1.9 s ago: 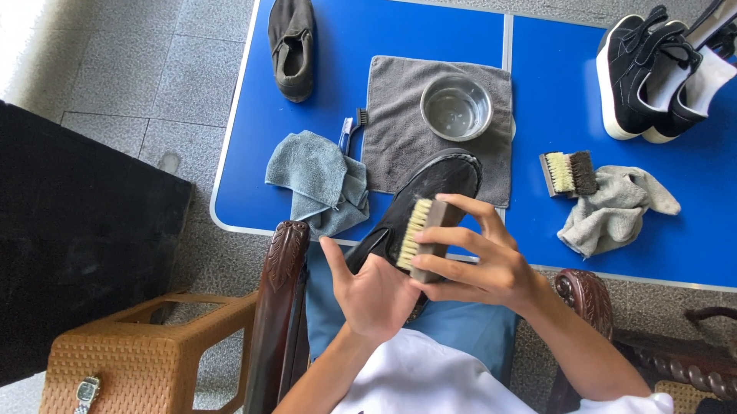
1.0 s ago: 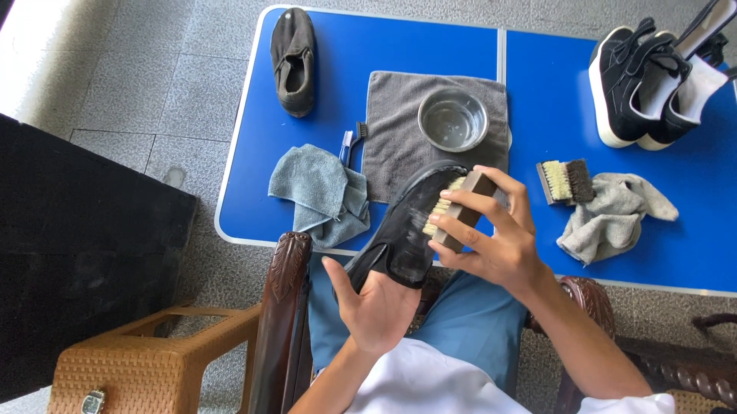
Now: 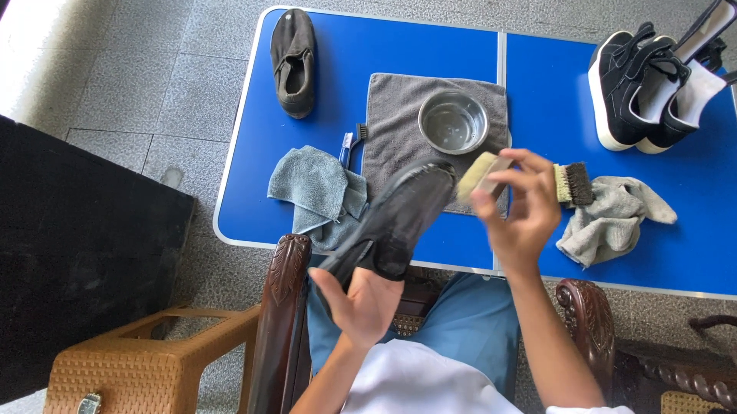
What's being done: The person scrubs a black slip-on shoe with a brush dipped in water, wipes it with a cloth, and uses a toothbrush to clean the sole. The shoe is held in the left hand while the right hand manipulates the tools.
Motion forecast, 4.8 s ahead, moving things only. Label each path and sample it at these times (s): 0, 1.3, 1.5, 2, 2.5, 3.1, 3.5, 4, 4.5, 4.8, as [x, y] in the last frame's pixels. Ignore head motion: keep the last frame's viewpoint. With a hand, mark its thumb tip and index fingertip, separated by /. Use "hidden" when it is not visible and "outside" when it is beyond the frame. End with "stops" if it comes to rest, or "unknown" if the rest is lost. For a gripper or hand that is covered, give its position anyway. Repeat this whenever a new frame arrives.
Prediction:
black slip-on shoe: [389, 230] [310, 188] [294, 190] [278, 183] [369, 222] [357, 212] [381, 218] [369, 214] [358, 237] [342, 252]
wooden scrub brush with yellow bristles: [481, 181] [491, 195] stops
light blue cloth: [317, 193] [317, 193] [338, 221] [364, 184] [443, 157] [410, 242] [462, 161] [445, 249] [453, 163] [415, 191]
left hand: [315, 270]/[394, 214] [209, 252]/[289, 187] [193, 252]/[266, 194] [172, 251]/[246, 180] [313, 251]/[379, 235] [311, 260]/[380, 238] [306, 264]/[390, 205] [327, 248]/[396, 199] [328, 263]/[401, 221] [317, 265]/[406, 226]
right hand: [476, 187]/[489, 179] [371, 207]/[374, 189] [324, 218]/[342, 171] [394, 174]/[390, 164] [429, 189]/[434, 147] [451, 254]/[405, 236] [451, 201]/[450, 175] [479, 242]/[466, 223] [408, 220]/[399, 195] [405, 260]/[373, 242]

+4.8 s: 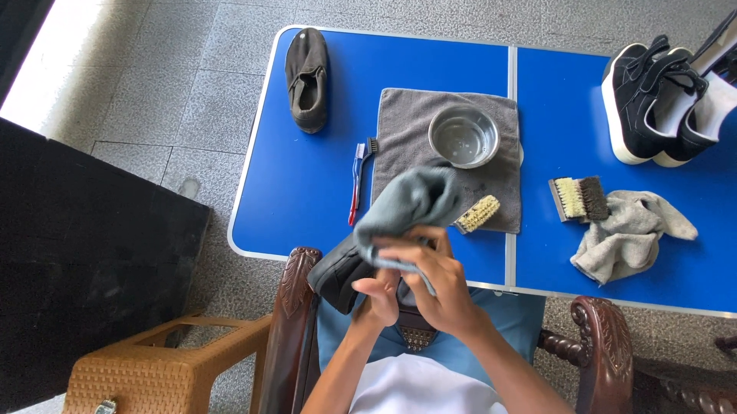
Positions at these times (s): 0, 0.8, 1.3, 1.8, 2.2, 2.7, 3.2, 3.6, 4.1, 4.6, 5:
black slip-on shoe: [349, 262] [390, 221] [383, 216] [391, 216] [363, 208] [377, 198] [379, 202] [379, 202] [381, 196] [396, 218] [416, 220]
light blue cloth: [409, 209] [448, 171] [431, 265] [452, 176] [412, 284] [420, 228] [419, 260] [424, 245] [419, 242] [432, 287] [421, 320]
left hand: [324, 275]/[412, 238] [306, 253]/[390, 203] [288, 250]/[367, 206] [300, 247]/[369, 201] [313, 230]/[342, 203] [309, 239]/[355, 198] [301, 232]/[353, 196] [308, 236]/[358, 197] [312, 235]/[352, 194] [333, 233]/[366, 203] [348, 209]/[402, 191]
right hand: [409, 271]/[378, 253] [432, 216]/[423, 196] [473, 260]/[463, 252] [440, 222]/[435, 206] [429, 297]/[423, 291] [398, 270]/[385, 269] [423, 292]/[412, 275] [414, 286]/[411, 263] [409, 274]/[406, 254] [443, 229]/[431, 220] [436, 246]/[422, 226]

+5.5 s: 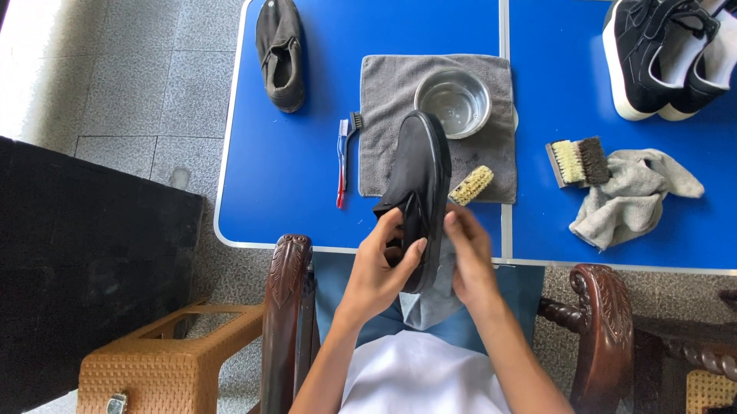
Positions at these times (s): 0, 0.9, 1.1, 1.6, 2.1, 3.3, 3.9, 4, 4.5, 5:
black slip-on shoe: [418, 198] [399, 164] [413, 183] [401, 182] [394, 191] [396, 185] [384, 215] [390, 198] [416, 195] [395, 198]
light blue cloth: [433, 297] [445, 230] [473, 197] [461, 219] [438, 208] [415, 214] [434, 186] [432, 214] [421, 257] [425, 249]
left hand: [422, 241]/[414, 214] [402, 233]/[412, 214] [409, 251]/[427, 239] [394, 250]/[413, 235] [388, 262]/[411, 245] [388, 257]/[407, 245] [394, 255]/[407, 246] [384, 245]/[398, 238] [407, 248]/[422, 242] [381, 228]/[393, 167]
right hand: [448, 212]/[442, 200] [484, 219]/[483, 211] [481, 197]/[511, 174] [484, 218]/[477, 220] [420, 234]/[414, 223] [402, 246]/[382, 240] [429, 206]/[420, 191] [448, 216]/[437, 199] [415, 206]/[424, 194] [391, 203]/[402, 190]

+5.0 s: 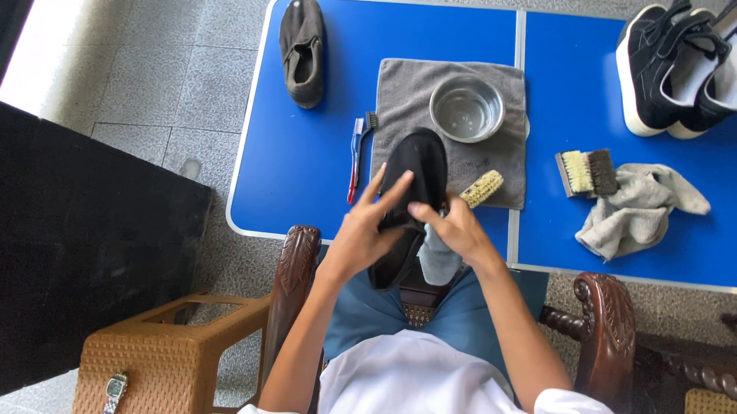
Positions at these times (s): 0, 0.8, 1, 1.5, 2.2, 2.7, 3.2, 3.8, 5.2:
black slip-on shoe: [412, 201] [355, 201] [349, 198] [371, 196] [380, 205] [355, 197] [282, 183] [306, 194] [321, 198]
light blue cloth: [439, 253] [423, 200] [417, 174] [366, 200] stops
left hand: [397, 230]/[415, 170] [341, 200]/[331, 167] [335, 192]/[325, 161] [369, 205]/[357, 166] [376, 201]/[367, 178] [349, 194]/[337, 171] [276, 189]/[249, 158] [296, 197]/[275, 166] [316, 201]/[297, 171]
right hand: [409, 205]/[418, 194] [384, 154]/[378, 155] [430, 167]/[416, 163] [543, 174]/[547, 168] [595, 187]/[614, 176] [594, 173]/[599, 182] [388, 209]/[386, 181] [354, 138]/[356, 139] [346, 141]/[371, 123]

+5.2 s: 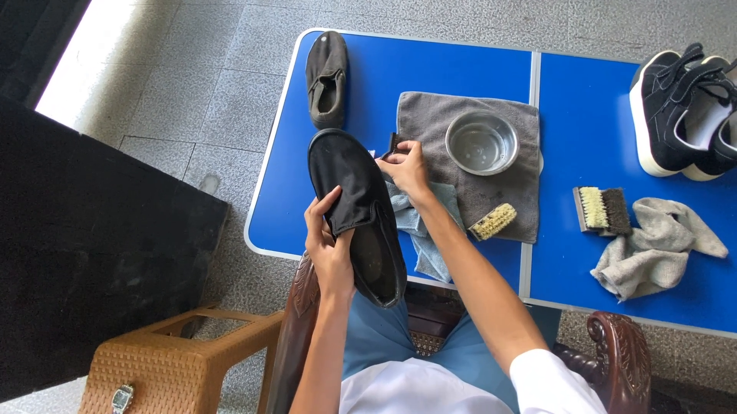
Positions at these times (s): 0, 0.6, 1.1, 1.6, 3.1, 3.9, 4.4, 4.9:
black slip-on shoe: [358, 215] [359, 212] [366, 213] [376, 213] [365, 206] [375, 198] [375, 193] [380, 192]
small black toothbrush-style brush: [388, 151] [432, 122] [422, 283] [422, 266] [422, 277] [434, 283] [451, 291] [439, 306]
left hand: [354, 218]/[336, 188] [359, 221]/[339, 189] [367, 217]/[352, 193] [373, 215]/[358, 188] [372, 240]/[354, 210] [386, 233]/[371, 203] [384, 226]/[373, 195] [390, 220]/[378, 193]
right hand: [376, 161]/[399, 145] [420, 144]/[425, 115] [413, 288]/[403, 273] [410, 260]/[407, 265] [431, 297]/[416, 280] [447, 315]/[431, 288] [464, 316]/[452, 289] [459, 328]/[437, 303]

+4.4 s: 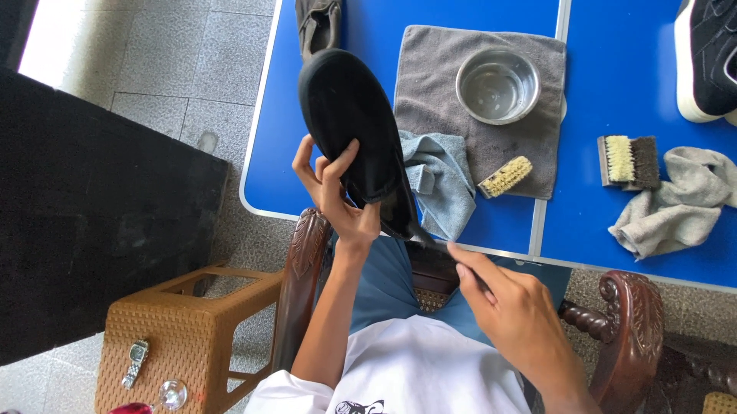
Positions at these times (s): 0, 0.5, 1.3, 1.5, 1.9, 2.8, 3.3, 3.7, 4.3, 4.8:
black slip-on shoe: [360, 144] [365, 142] [379, 144] [382, 140] [379, 138] [380, 146] [283, 155] [278, 160] [360, 168] [384, 186]
wooden scrub brush with yellow bristles: [506, 176] [506, 176] [506, 176] [506, 176] [506, 176] [506, 176] [506, 176] [506, 176] [501, 178] [537, 165]
small black toothbrush-style brush: [443, 251] [429, 268] [446, 259] [476, 252] [416, 241] [416, 237] [351, 158] [319, 130] [322, 135] [325, 141]
left hand: [371, 181]/[357, 146] [377, 174]/[362, 143] [387, 189]/[378, 152] [392, 194]/[384, 149] [392, 193]/[383, 150] [389, 196]/[378, 157] [305, 170]/[259, 155] [299, 189]/[253, 162] [361, 184]/[333, 142] [376, 182]/[360, 152]
right hand: [460, 275]/[448, 247] [454, 288]/[430, 262] [473, 274]/[451, 250] [468, 265]/[452, 232] [439, 282]/[420, 243] [432, 267]/[417, 238] [362, 166]/[363, 177] [333, 136]/[334, 139] [511, 190]/[489, 153] [517, 175]/[542, 162]

